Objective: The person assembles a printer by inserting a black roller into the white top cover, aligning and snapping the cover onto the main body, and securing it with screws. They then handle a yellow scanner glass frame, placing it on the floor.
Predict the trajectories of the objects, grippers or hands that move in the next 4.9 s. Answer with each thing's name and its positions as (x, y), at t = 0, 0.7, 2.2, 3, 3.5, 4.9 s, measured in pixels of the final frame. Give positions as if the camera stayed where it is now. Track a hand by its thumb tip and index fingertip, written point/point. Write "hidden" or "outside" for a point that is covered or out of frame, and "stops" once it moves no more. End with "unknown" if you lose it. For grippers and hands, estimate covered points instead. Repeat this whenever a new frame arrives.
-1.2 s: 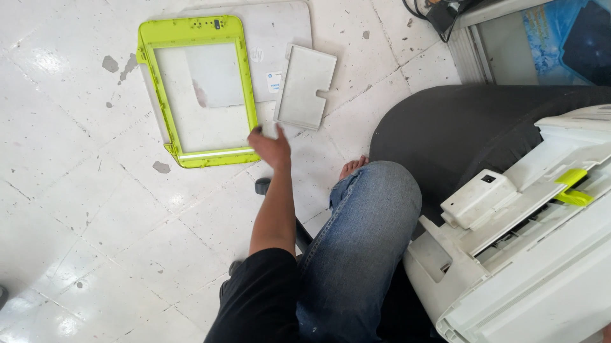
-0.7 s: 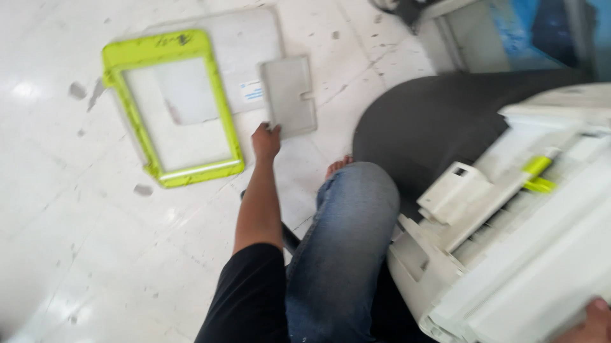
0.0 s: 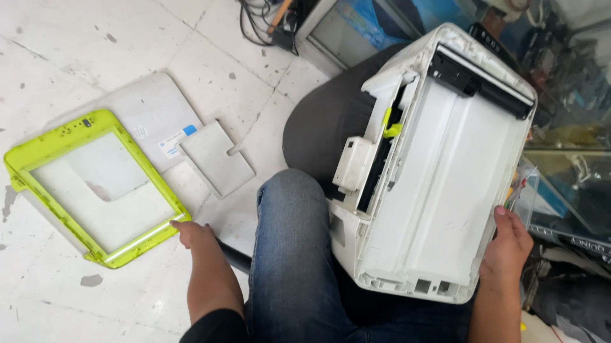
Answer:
yellow scanner glass frame: (97, 188) (96, 189) (547, 239) (590, 286) (470, 221) (548, 264)
left hand: (172, 221)/(188, 232) (146, 222)/(147, 225) (465, 314)/(457, 287) outside (449, 319)/(423, 250) outside
right hand: (501, 211)/(496, 211) (505, 210)/(501, 212) outside/(464, 324) (539, 319)/(537, 285) (503, 260)/(511, 251) (529, 292)/(528, 275)

